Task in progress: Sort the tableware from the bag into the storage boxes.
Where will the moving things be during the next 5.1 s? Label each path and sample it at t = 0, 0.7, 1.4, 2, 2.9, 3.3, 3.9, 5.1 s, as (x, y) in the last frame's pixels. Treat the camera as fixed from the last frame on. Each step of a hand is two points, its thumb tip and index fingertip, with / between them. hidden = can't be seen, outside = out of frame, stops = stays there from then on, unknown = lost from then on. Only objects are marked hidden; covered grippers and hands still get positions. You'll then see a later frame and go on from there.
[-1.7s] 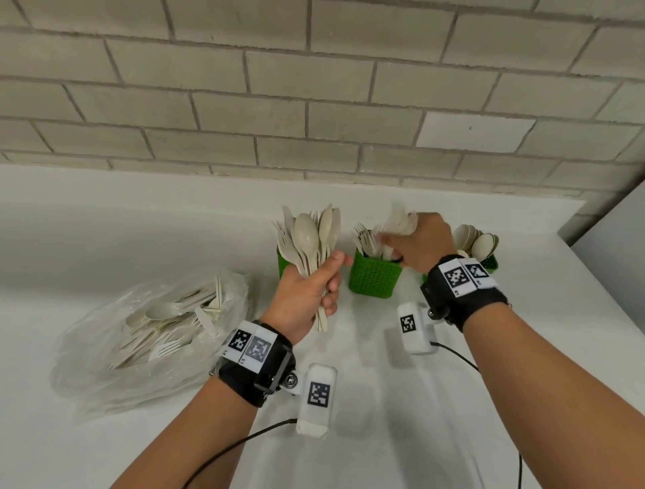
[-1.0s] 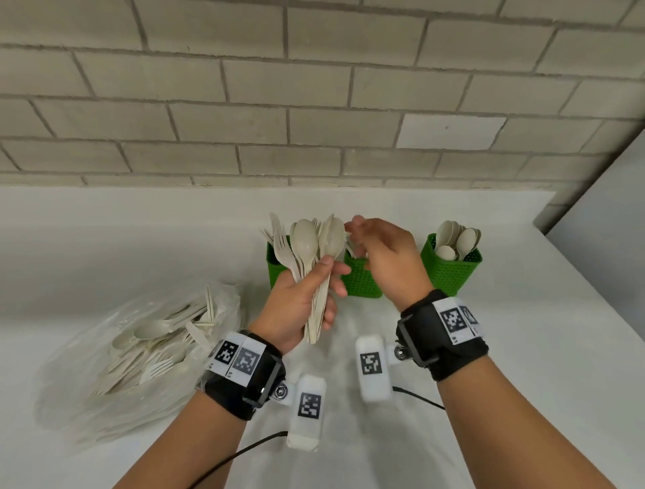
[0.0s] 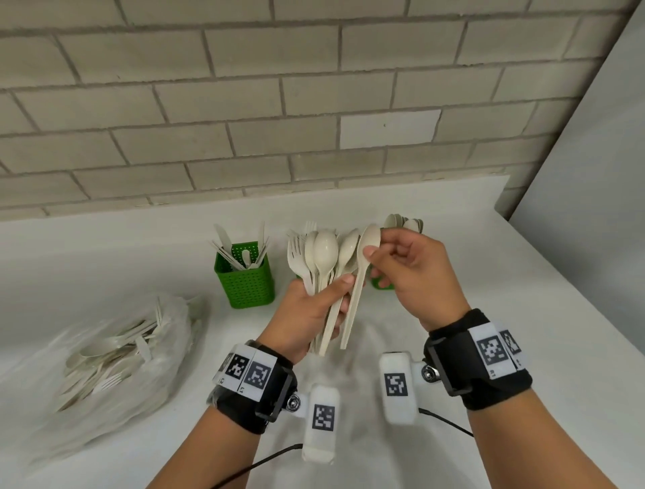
bunch of white plastic spoons and forks: (321, 274) (323, 282) (311, 272) (299, 269) (319, 283) (313, 278) (310, 269) (313, 280)
small stack of white plastic spoons: (360, 280) (361, 256) (354, 289) (356, 278) (350, 292) (418, 205) (400, 217) hidden
left hand: (350, 274)/(360, 286) (351, 301)/(354, 297) (343, 278)/(335, 296) (320, 267)/(330, 268) (340, 286)/(340, 288) (336, 264)/(342, 282) (325, 258)/(345, 274) (295, 242)/(337, 284)
right hand: (365, 250)/(364, 237) (385, 225)/(375, 222) (355, 256)/(347, 254) (373, 240)/(367, 243) (349, 285)/(346, 282) (431, 185)/(430, 180) (410, 210)/(399, 181) (328, 252)/(316, 246)

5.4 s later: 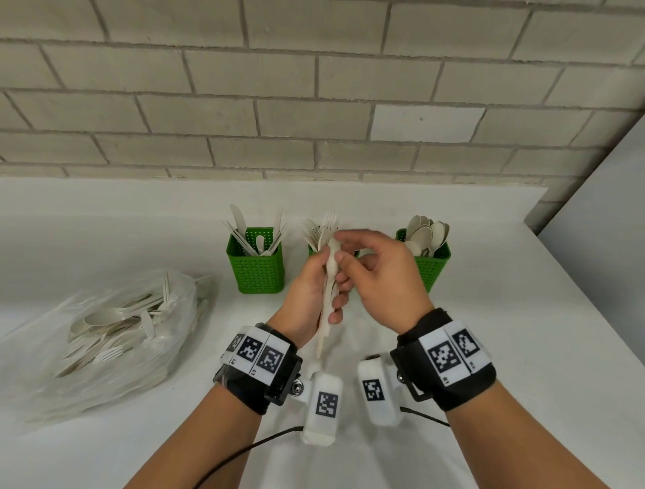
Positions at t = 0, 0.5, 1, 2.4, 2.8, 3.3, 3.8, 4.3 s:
bunch of white plastic spoons and forks: (328, 277) (319, 260) (302, 252) (324, 254) (315, 256) (315, 257) (321, 268) (329, 287)
white plastic spoon: (331, 280) (342, 288) (364, 275) hidden hidden hidden hidden hidden
left hand: (335, 242)/(348, 273) (345, 263)/(352, 260) (321, 247)/(321, 276) (342, 249)/(356, 248) (337, 256)/(348, 249) (330, 247)/(355, 256) (326, 248)/(360, 263) (333, 259)/(366, 307)
right hand: (339, 255)/(333, 235) (352, 252)/(346, 238) (378, 241)/(376, 235) (356, 224)/(354, 232) (359, 227)/(360, 210) (361, 223)/(360, 239) (338, 237)/(332, 238) (336, 259)/(338, 244)

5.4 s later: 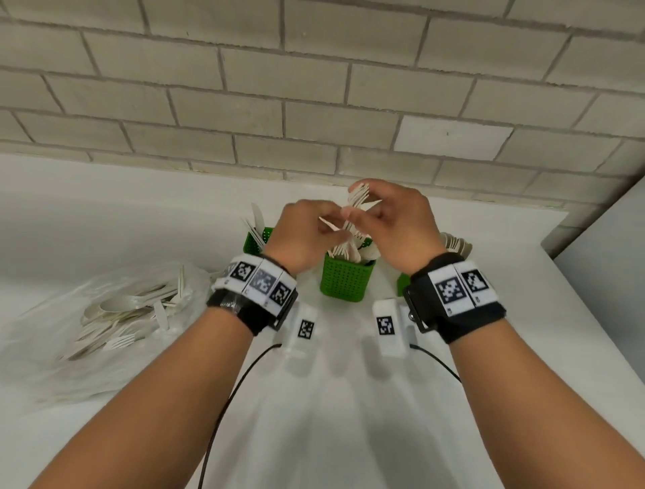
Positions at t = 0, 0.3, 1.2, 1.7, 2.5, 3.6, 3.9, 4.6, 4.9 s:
bunch of white plastic spoons and forks: (354, 220) (345, 234) hidden hidden hidden hidden hidden hidden hidden
clear plastic bag of cutlery: (121, 325) (121, 325) (121, 325) (86, 322) (53, 328) (46, 320) (16, 317) outside outside
bunch of mixed white plastic cutlery: hidden hidden hidden hidden (99, 323) (132, 265) (113, 212) (103, 271) (109, 290)
left hand: (350, 234)/(348, 227) (337, 247)/(341, 232) (41, 356)/(85, 300) (41, 324)/(90, 265) (34, 343)/(78, 268) (22, 338)/(71, 284) (67, 330)/(66, 263) (71, 243)/(80, 235) (129, 303)/(110, 267)
right hand: (345, 207)/(346, 193) (341, 236)/(346, 220) (137, 366)/(143, 303) (108, 344)/(102, 312) (105, 329)/(107, 314) (108, 279)/(117, 273) (87, 218)/(90, 208) (92, 309)/(113, 265) (79, 324)/(80, 297)

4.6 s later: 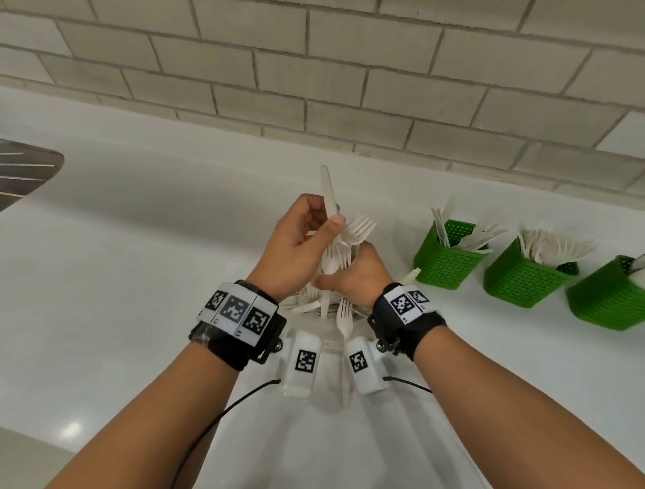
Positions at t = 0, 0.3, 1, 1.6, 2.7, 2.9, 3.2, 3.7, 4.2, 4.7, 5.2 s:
bunch of mixed white plastic cutlery: (338, 247) (336, 266) (313, 238) (342, 268) (328, 216) (355, 251) (351, 265) (351, 255) (360, 245) (512, 302) (538, 304)
left hand: (344, 220)/(338, 212) (369, 281)/(340, 244) (327, 247)/(333, 248) (366, 282)/(361, 254) (353, 203)/(343, 208) (395, 240)/(378, 245) (369, 281)/(369, 269) (382, 266)/(365, 261) (391, 249)/(372, 256) (531, 316)/(526, 323) (578, 330)/(568, 311)
right hand: (312, 280)/(323, 241) (304, 292)/(301, 267) (335, 345)/(345, 313) (364, 240)/(351, 249) (435, 215)/(432, 214) (378, 235)/(372, 236) (353, 258)/(369, 291) (345, 291)/(358, 254) (341, 295)/(361, 275) (619, 263)/(619, 228) (622, 300)/(613, 302)

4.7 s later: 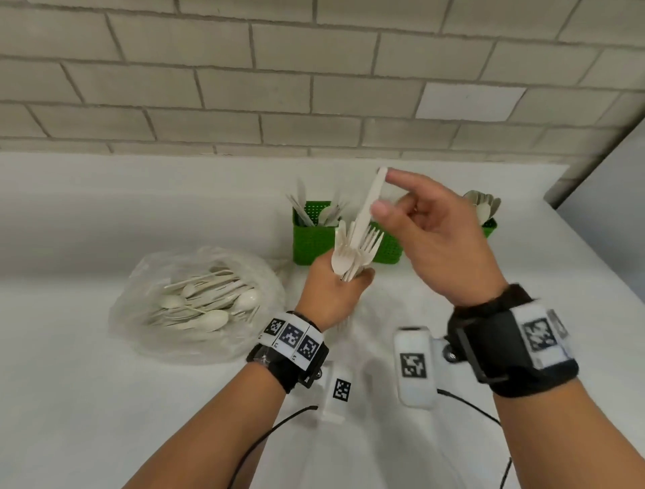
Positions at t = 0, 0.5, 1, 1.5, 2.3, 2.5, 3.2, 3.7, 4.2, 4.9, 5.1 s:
bunch of mixed white plastic cutlery: (350, 262) (368, 258) (372, 273) (345, 240) (336, 242) (319, 233) (352, 250) (345, 242) (344, 245) (349, 246) (342, 245)
small bunch of white plastic forks and spoons: hidden hidden hidden (383, 247) (384, 251) (394, 259) (429, 236) (407, 253) (404, 248) (405, 236) (414, 224)
left hand: (369, 271)/(360, 278) (402, 272)/(390, 258) (390, 288)/(393, 280) (367, 223)/(364, 224) (371, 230)/(356, 231) (354, 235)/(340, 229) (384, 249)/(382, 250) (365, 216)/(370, 208) (366, 221)/(365, 216) (375, 237)/(369, 229) (363, 228)/(363, 224)
right hand: (368, 210)/(375, 181) (418, 239)/(414, 242) (382, 303)/(378, 289) (398, 260)/(398, 261) (384, 264)/(396, 273) (401, 273)/(415, 279) (415, 218)/(409, 239) (379, 258)/(379, 259) (380, 252)/(379, 256) (382, 241)/(394, 253) (402, 229)/(399, 233)

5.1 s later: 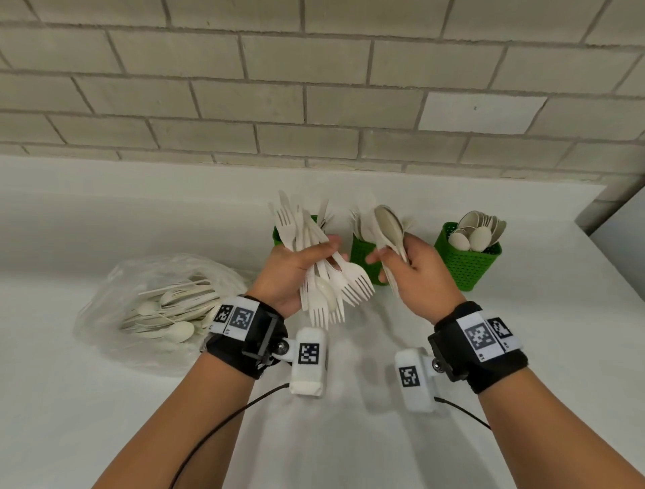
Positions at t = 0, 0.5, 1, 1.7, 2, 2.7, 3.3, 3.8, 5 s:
bunch of mixed white plastic cutlery: (312, 264) (326, 273) (298, 268) (288, 251) (295, 256) (279, 247) (298, 257) (295, 257) (324, 251)
small bunch of white plastic forks and spoons: (393, 247) (372, 267) (429, 232) (401, 266) (409, 257) (417, 258) (412, 259) (419, 251) (403, 256)
left hand: (335, 248)/(338, 243) (347, 245)/(359, 252) (317, 241)/(326, 255) (313, 229)/(317, 232) (320, 240)/(323, 240) (284, 211)/(294, 216) (323, 245)/(328, 251) (316, 233)/(318, 240) (338, 236)/(360, 252)
right hand: (380, 251)/(376, 255) (341, 280)/(336, 263) (405, 218)/(393, 239) (363, 277)/(371, 279) (400, 245)/(368, 235) (375, 244)/(397, 253) (379, 247)/(388, 228) (376, 247)/(387, 217) (365, 250)/(390, 246)

